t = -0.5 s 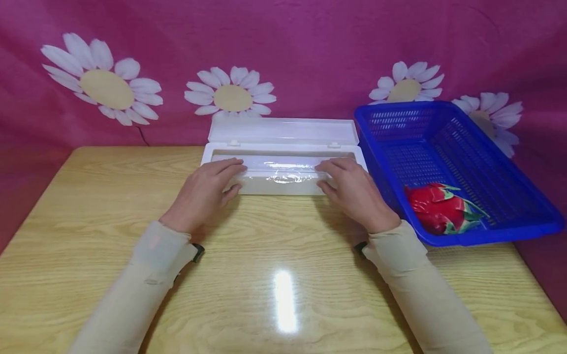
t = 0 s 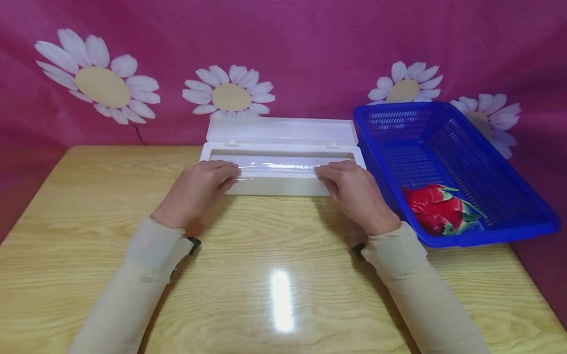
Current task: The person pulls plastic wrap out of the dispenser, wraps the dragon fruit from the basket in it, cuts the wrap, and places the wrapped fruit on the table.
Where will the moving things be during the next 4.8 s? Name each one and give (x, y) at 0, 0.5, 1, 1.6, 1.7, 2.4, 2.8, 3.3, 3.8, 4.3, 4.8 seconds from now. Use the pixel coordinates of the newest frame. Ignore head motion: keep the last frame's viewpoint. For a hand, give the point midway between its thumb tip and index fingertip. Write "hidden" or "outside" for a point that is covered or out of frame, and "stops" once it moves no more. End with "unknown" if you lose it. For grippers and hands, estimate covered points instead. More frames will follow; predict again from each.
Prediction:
clear plastic wrap sheet: (277, 170) (278, 166) (281, 163) (281, 159) (282, 159) (284, 160) (285, 159) (287, 159) (289, 156) (287, 152) (288, 151)
left hand: (244, 178) (239, 170) (241, 163) (241, 156) (242, 157) (240, 160) (240, 157) (242, 157) (236, 156) (230, 149) (227, 146)
right hand: (320, 174) (326, 168) (329, 162) (330, 154) (331, 154) (333, 153) (334, 153) (337, 152) (340, 150) (342, 149) (346, 147)

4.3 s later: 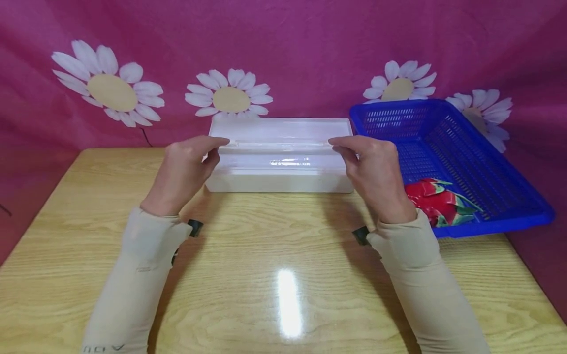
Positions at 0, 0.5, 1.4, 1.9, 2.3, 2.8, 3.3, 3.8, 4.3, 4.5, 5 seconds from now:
clear plastic wrap sheet: (280, 148) (280, 147) (282, 146) (285, 145) (285, 145) (286, 147) (289, 146) (288, 148) (290, 148) (291, 150) (295, 156)
left hand: (229, 148) (226, 145) (223, 142) (221, 141) (217, 142) (214, 147) (213, 147) (207, 148) (203, 149) (197, 150) (192, 158)
right hand: (335, 145) (338, 144) (351, 135) (358, 135) (364, 133) (367, 131) (376, 130) (382, 130) (395, 130) (401, 131) (417, 135)

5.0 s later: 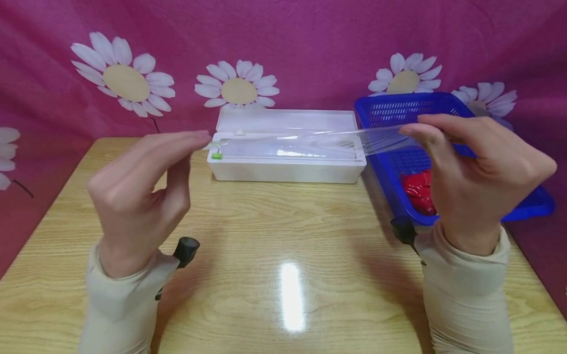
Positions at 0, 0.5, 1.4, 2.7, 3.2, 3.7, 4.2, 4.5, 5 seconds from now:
clear plastic wrap sheet: (299, 143) (302, 146) (303, 149) (292, 195) (291, 212) (284, 222) stops
left hand: (205, 143) (197, 149) (205, 157) (211, 234) (220, 262) (229, 281) (235, 285) stops
right hand: (416, 124) (432, 125) (426, 129) (409, 197) (390, 233) (351, 261) (339, 279) (337, 284) (337, 284)

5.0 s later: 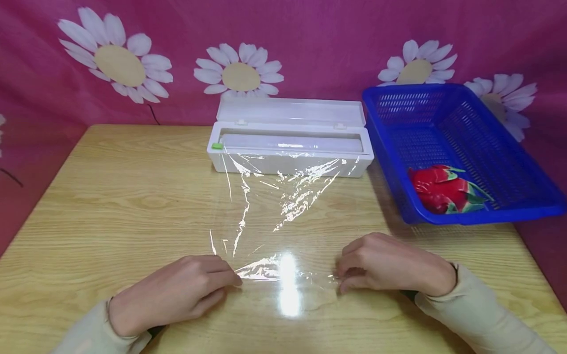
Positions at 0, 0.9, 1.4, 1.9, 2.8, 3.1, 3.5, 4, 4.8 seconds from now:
left hand: (237, 282) (249, 283) (249, 279) (250, 263) (259, 233) (257, 236) (255, 240) stops
right hand: (341, 283) (346, 291) (340, 283) (338, 272) (367, 218) (383, 193) (397, 180) (417, 168) (423, 177)

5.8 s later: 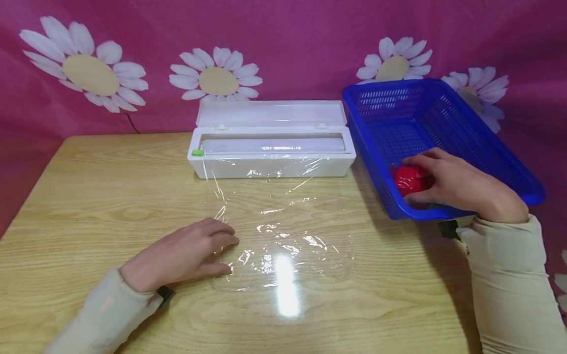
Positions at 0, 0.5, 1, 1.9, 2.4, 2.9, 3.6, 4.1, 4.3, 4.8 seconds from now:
red dragon fruit: (423, 184) (420, 183) (419, 181) (421, 180) (422, 176) (427, 173) (428, 180) (428, 183) (428, 178) (424, 178)

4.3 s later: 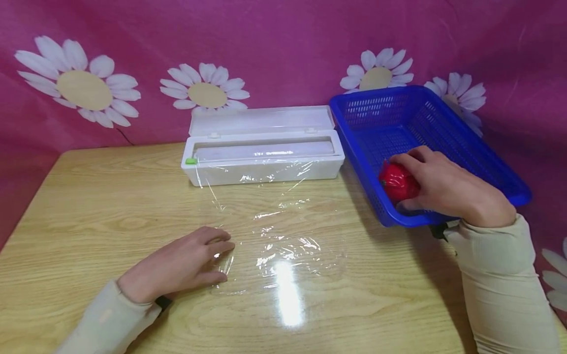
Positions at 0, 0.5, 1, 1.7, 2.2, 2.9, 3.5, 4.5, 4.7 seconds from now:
red dragon fruit: (407, 182) (403, 182) (404, 185) (410, 181) (407, 172) (377, 163) (339, 161) (283, 177) (275, 182)
right hand: (392, 184) (389, 184) (389, 187) (396, 184) (392, 180) (362, 173) (323, 170) (273, 185) (266, 189)

